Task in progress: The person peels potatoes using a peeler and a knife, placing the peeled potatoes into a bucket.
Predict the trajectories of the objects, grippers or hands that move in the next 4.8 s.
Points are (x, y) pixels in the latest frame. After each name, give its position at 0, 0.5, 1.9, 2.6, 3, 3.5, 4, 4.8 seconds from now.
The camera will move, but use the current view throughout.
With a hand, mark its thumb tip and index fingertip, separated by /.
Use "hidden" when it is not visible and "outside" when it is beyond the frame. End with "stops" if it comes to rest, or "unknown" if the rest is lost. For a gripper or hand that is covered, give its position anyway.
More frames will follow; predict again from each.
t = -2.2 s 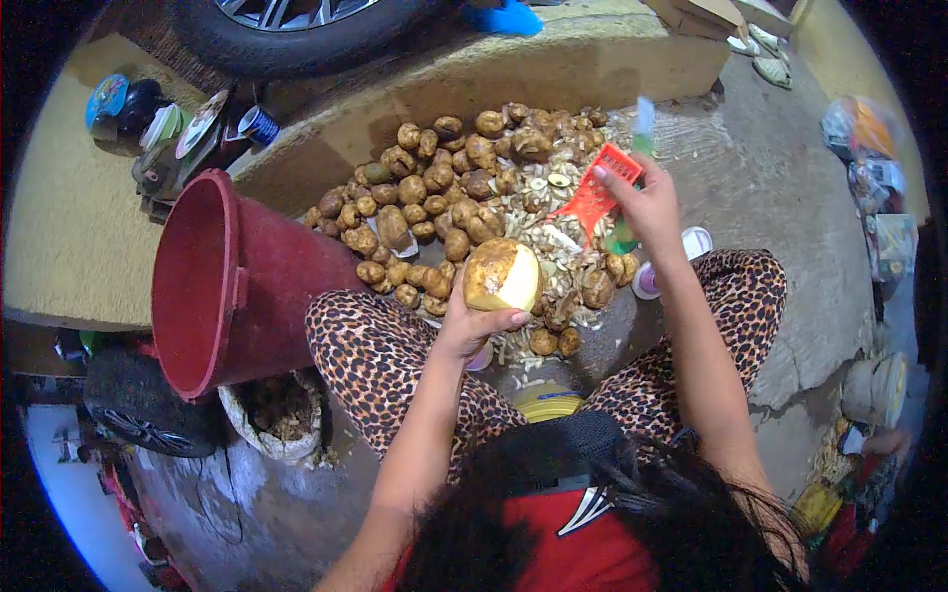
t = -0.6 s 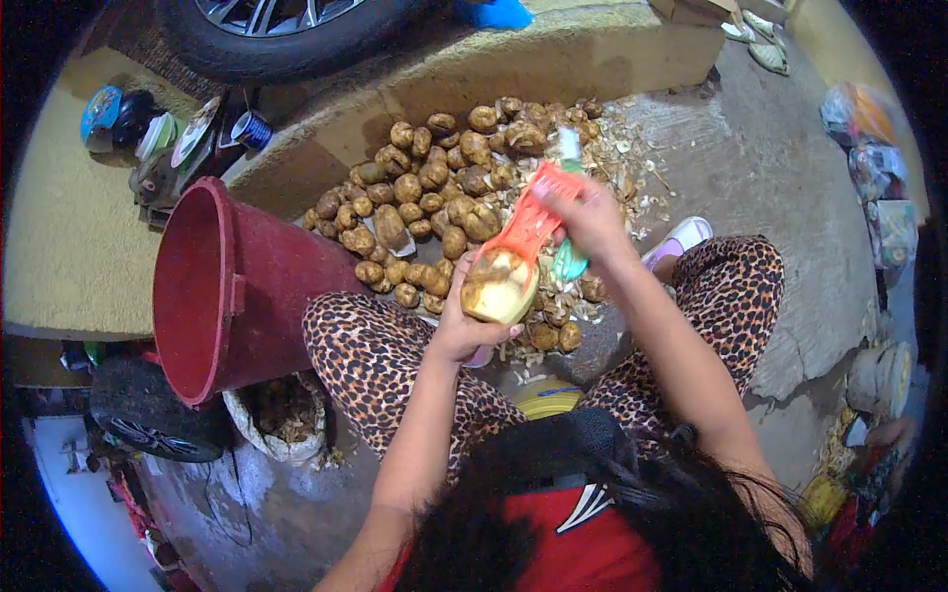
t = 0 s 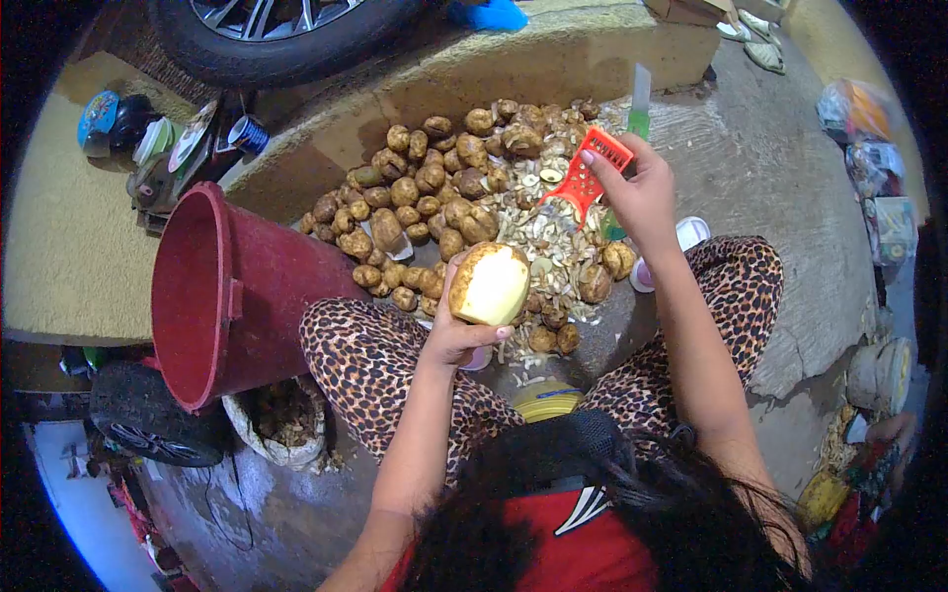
large potato being peeled: (489, 284) (479, 288) (498, 289) (486, 289) (489, 282) (506, 297) (506, 295) (487, 286)
orange plastic peeler: (587, 175) (576, 178) (577, 185) (533, 229) (552, 200) (538, 228) (538, 235) (555, 211)
green-handled knife: (633, 144) (616, 177) (616, 170) (570, 213) (590, 188) (577, 205) (579, 205) (589, 199)
left hand: (508, 334)/(486, 255) (483, 333)/(478, 260) (525, 332)/(498, 250) (506, 331)/(486, 260) (514, 325)/(484, 246) (522, 337)/(502, 258) (521, 335)/(498, 261) (490, 332)/(482, 252)
right hand: (591, 154)/(598, 155) (587, 156)/(585, 163) (580, 159)/(582, 165) (545, 195)/(541, 200) (562, 170)/(561, 179) (543, 195)/(549, 200) (542, 200)/(543, 209) (561, 179)/(558, 189)

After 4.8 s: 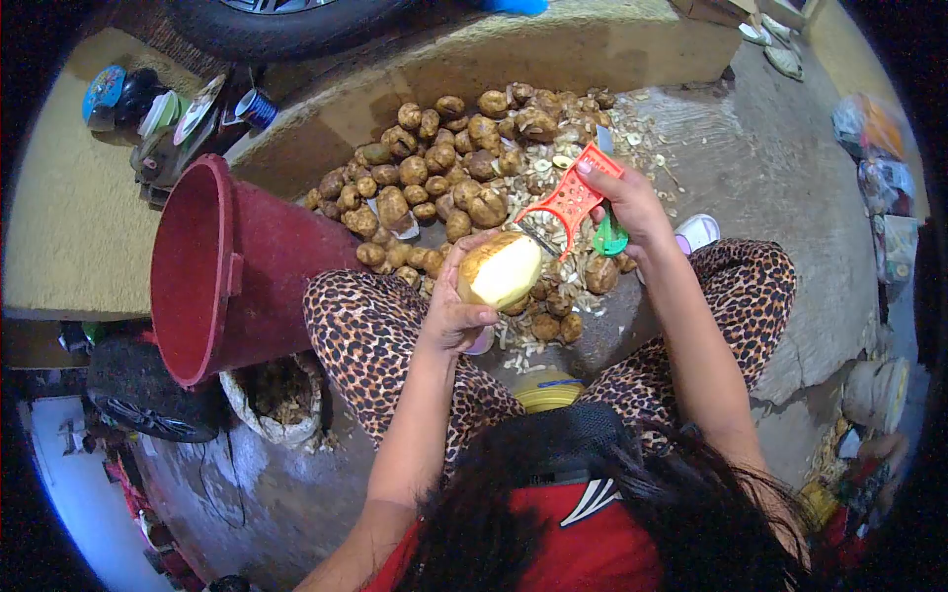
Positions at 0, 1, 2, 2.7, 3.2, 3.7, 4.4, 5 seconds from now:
large potato being peeled: (499, 269) (521, 290) (487, 267) (502, 272) stops
orange plastic peeler: (572, 197) (553, 236) (550, 218) (560, 198) (539, 222) (532, 234) (536, 224) (596, 178)
green-handled knife: (607, 186) (589, 199) (590, 168) (599, 171) (582, 181) (576, 188) (585, 187) (639, 158)
left hand: (500, 317)/(494, 234) (540, 340)/(519, 242) (450, 244)/(489, 232) (469, 239)/(504, 232) (469, 236)/(509, 233) (462, 241)/(505, 231) (467, 235)/(517, 235) (452, 239)/(507, 232)
right hand: (580, 165)/(576, 174) (555, 193)/(554, 197) (552, 204)/(568, 201) (562, 172)/(569, 175) (550, 185)/(556, 186) (535, 205)/(544, 211) (549, 188)/(553, 189) (606, 150)/(608, 154)

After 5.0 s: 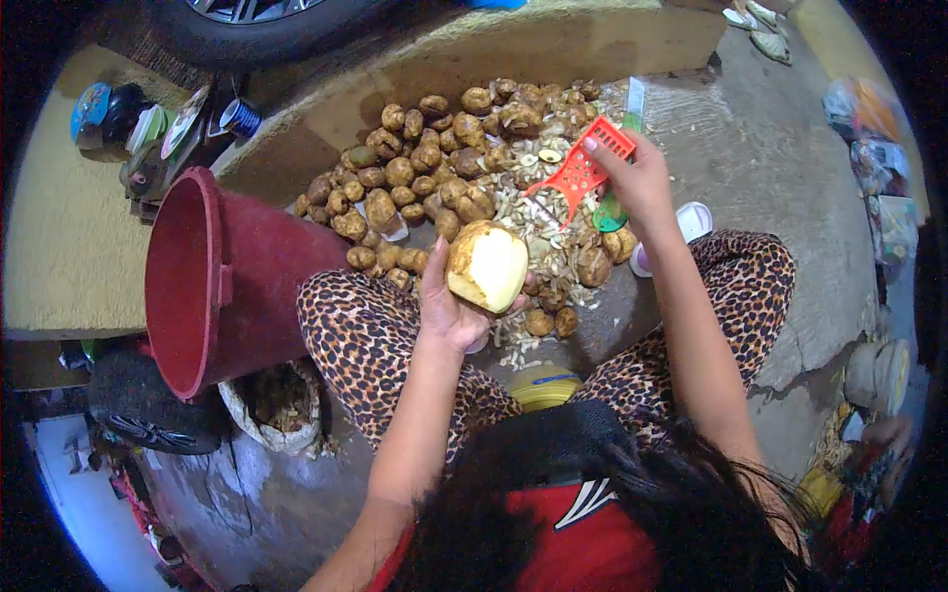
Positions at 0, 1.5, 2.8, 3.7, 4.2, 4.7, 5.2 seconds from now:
large potato being peeled: (486, 266) (488, 292) (495, 281) (495, 284) (498, 255) (517, 268) (502, 256)
orange plastic peeler: (581, 170) (545, 181) (535, 203) (541, 199) (591, 160) (538, 207) (533, 202)
green-handled knife: (624, 148) (586, 153) (574, 165) (582, 164) (618, 168) (577, 168) (579, 169)
left hand: (437, 239)/(492, 230) (443, 257)/(498, 252) (455, 239)/(504, 244) (463, 245)/(507, 249) (517, 292)/(488, 225) (539, 298)/(512, 239) (526, 283)/(496, 231)
right hand: (589, 142)/(593, 145) (552, 150)/(550, 152) (541, 166)/(544, 165) (543, 164)/(547, 164) (609, 135)/(601, 140) (534, 183)/(539, 179) (550, 165)/(550, 162)

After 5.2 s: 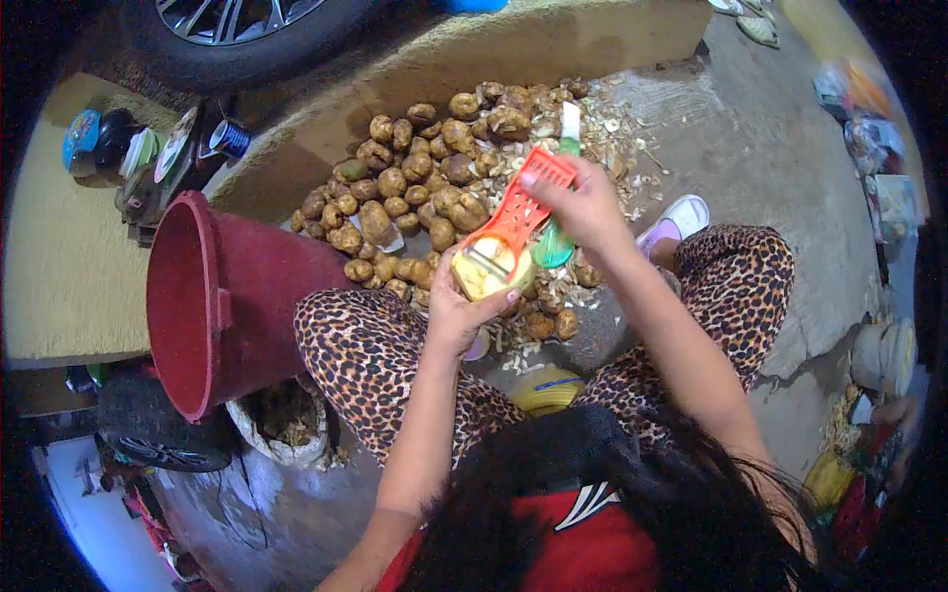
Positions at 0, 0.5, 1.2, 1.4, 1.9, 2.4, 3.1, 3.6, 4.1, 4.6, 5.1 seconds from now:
large potato being peeled: (492, 268) (481, 266) (481, 261) (472, 265) (486, 263) (512, 290) (503, 284) (466, 272) (474, 292) (486, 293) (486, 288)
orange plastic peeler: (520, 212) (532, 202) (580, 162) (579, 162) (572, 176) (541, 189) (556, 181) (506, 232) (577, 153) (562, 176) (537, 204)
green-handled knife: (564, 175) (571, 184) (608, 165) (601, 168) (600, 164) (579, 158) (599, 149) (545, 190) (620, 140) (604, 150) (578, 174)
left hand: (517, 294)/(485, 242) (501, 296)/(478, 242) (494, 291)/(464, 240) (466, 290)/(455, 241) (484, 280)/(475, 243) (533, 324)/(512, 260) (497, 302)/(504, 255) (424, 253)/(466, 241) (442, 255)/(480, 253) (464, 257)/(492, 254) (454, 248)/(490, 241)
right hand: (535, 173)/(535, 169) (540, 174)/(540, 174) (598, 134)/(594, 134) (594, 134)/(584, 136) (579, 139)/(569, 145) (544, 168)/(556, 159) (560, 147)/(571, 150) (508, 219)/(512, 198) (574, 142)/(579, 136) (566, 147)/(568, 143) (539, 169)/(543, 176)

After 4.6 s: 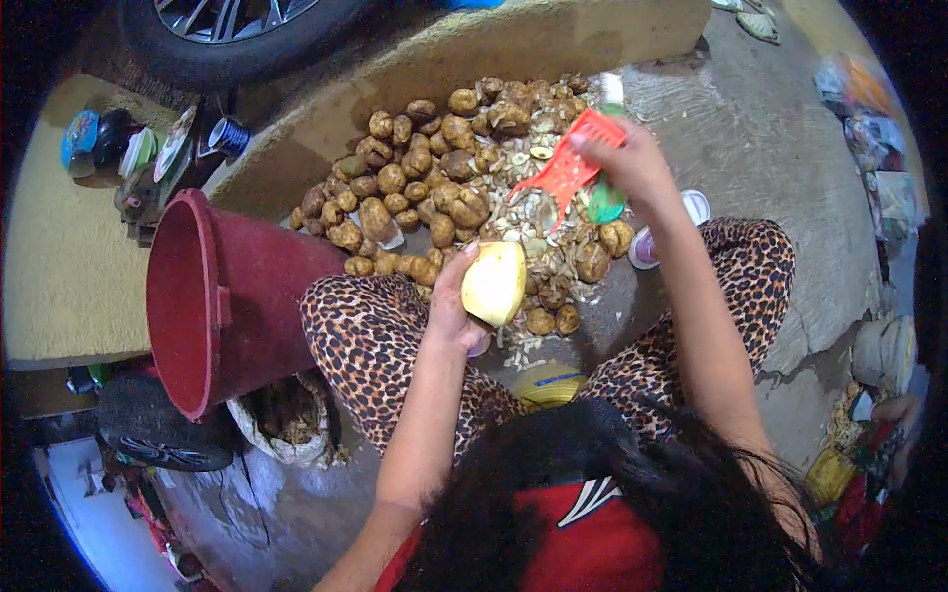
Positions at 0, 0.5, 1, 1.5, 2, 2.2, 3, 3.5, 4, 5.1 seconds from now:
large potato being peeled: (493, 283) (493, 278) (470, 279) (461, 274) (471, 258) (481, 264) (492, 290) (476, 275) (485, 275) (501, 276)
orange plastic peeler: (567, 167) (544, 194) (493, 228) (540, 163) (500, 219) (498, 229) (554, 163) (572, 157) (511, 228) (545, 196)
green-handled knife: (609, 142) (584, 165) (534, 184) (593, 131) (539, 167) (533, 174) (601, 137) (619, 137) (550, 181) (587, 167)
left hand: (471, 248)/(498, 245) (461, 239)/(496, 232) (434, 245)/(481, 237) (430, 247)/(471, 238) (436, 243)/(475, 232) (445, 242)/(498, 240) (465, 249)/(508, 253) (442, 245)/(497, 242) (424, 249)/(501, 240) (476, 294)/(510, 256)
right hand: (571, 139)/(573, 136) (546, 160)/(550, 167) (495, 199)/(500, 197) (539, 147)/(550, 144) (496, 196)/(504, 187) (494, 204)/(501, 196) (558, 135)/(565, 139) (580, 133)/(587, 137) (510, 207)/(519, 203) (550, 168)/(553, 170)

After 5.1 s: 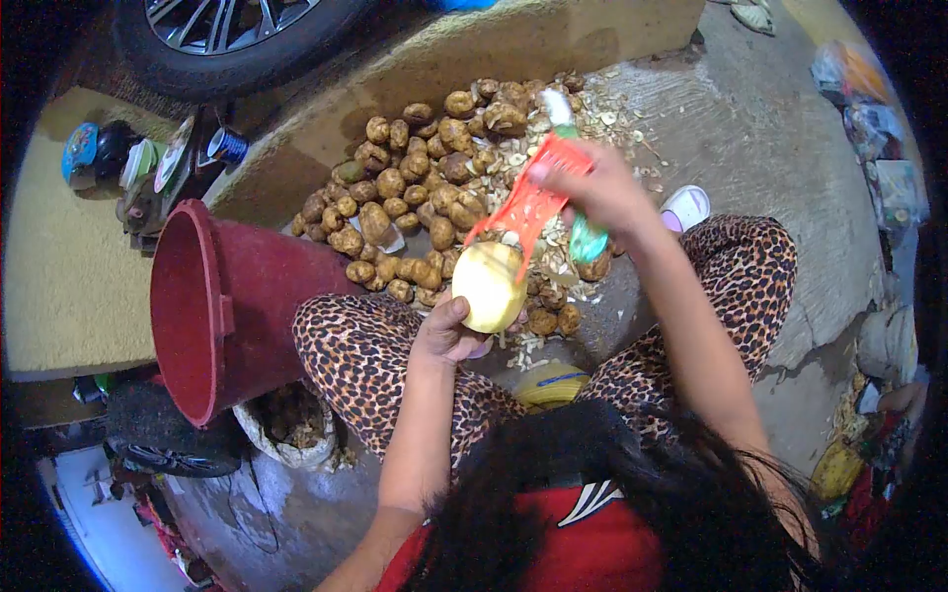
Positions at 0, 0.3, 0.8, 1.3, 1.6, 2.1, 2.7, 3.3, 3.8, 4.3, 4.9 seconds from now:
large potato being peeled: (489, 286) (485, 291) (470, 281) (462, 270) (476, 285) (475, 287) (193, 310) hidden hidden hidden hidden
orange plastic peeler: (530, 203) (566, 159) (551, 168) (515, 204) (518, 215) (546, 177) (530, 191) (516, 219) (511, 216) (510, 232) (550, 252)
green-handled knife: (573, 170) (610, 152) (592, 157) (552, 174) (555, 171) (584, 149) (563, 162) (541, 177) (534, 175) (525, 181) (557, 200)
brown unpeeled potato: (441, 232) (441, 232) (441, 232) (441, 232) (441, 232) (441, 232) (441, 232) (441, 232) (428, 213) (418, 161) (413, 233)
left hand: (462, 306)/(500, 264) (460, 304)/(498, 265) (423, 281)/(489, 246) (429, 279)/(481, 240) (470, 295)/(495, 248) (461, 313)/(506, 260) (200, 302)/(184, 296) (409, 202)/(405, 197) (431, 217)/(431, 211) (393, 160)/(416, 151) (400, 216)/(414, 217)
right hand: (534, 174)/(539, 175) (571, 133)/(573, 140) (556, 144)/(559, 150) (515, 179)/(522, 185) (517, 186)/(525, 188) (548, 158)/(555, 162) (532, 170)/(542, 171) (516, 200)/(536, 196) (511, 203)/(528, 205) (507, 217)/(527, 209) (546, 238)/(560, 226)

